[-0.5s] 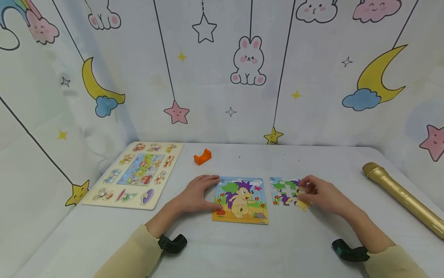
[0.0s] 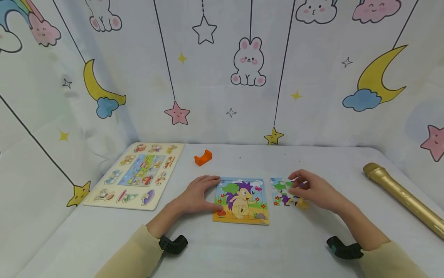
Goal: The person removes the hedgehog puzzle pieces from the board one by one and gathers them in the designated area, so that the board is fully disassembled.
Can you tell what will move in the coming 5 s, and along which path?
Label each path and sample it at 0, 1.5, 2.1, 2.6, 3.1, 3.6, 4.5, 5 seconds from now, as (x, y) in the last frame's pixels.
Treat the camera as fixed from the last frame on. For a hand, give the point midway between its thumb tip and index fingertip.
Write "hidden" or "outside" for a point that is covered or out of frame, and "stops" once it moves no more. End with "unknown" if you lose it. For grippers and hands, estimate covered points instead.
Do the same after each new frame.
puzzle piece with hedgehog paw and red flower: (255, 201) (255, 200) (254, 198) (255, 196) (256, 194) (276, 185) (321, 201) (322, 203)
right hand: (290, 187) (252, 201) (252, 197) (253, 198) (254, 196) (275, 183) (321, 199) (323, 201)

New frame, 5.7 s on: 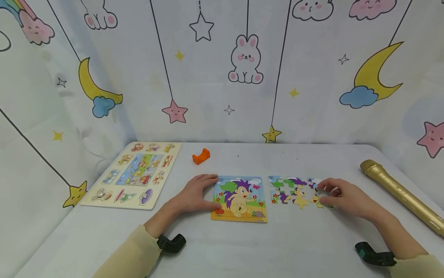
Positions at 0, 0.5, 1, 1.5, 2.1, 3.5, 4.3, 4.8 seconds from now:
corner puzzle piece with red apple: (223, 210) (223, 210) (223, 210) (223, 210) (223, 210) (222, 206) (256, 196) (282, 210)
right hand: (321, 196) (299, 182) (251, 186) (227, 199) (225, 203) (224, 197) (255, 185) (281, 200)

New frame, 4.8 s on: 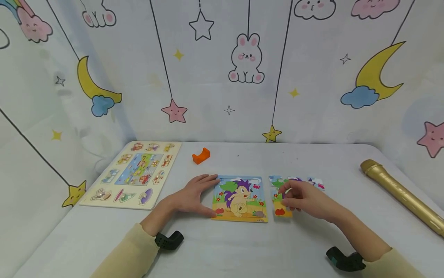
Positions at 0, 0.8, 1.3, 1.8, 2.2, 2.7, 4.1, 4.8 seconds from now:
hedgehog belly and feet puzzle piece: (239, 211) (239, 211) (239, 211) (239, 211) (239, 211) (239, 211) (238, 208) (251, 197)
right hand: (281, 200) (283, 210) (283, 209) (274, 200) (254, 194) (241, 201) (242, 206) (255, 192)

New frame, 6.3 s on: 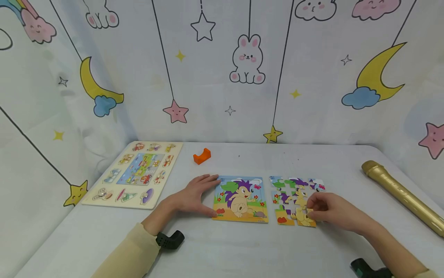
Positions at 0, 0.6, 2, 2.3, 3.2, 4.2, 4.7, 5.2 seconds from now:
right hand: (310, 214) (310, 215) (310, 221) (310, 221) (284, 190) (254, 208) (255, 208) (255, 205)

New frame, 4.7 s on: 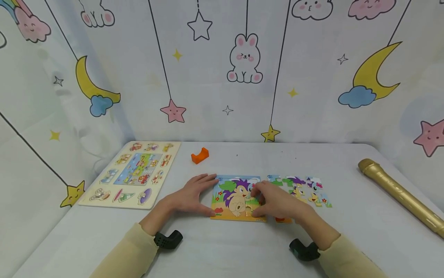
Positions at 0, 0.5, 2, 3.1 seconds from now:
corner puzzle piece with gray stone: (253, 212) (255, 210) (326, 217) (328, 220)
right hand: (253, 207) (253, 204) (326, 208) (327, 213)

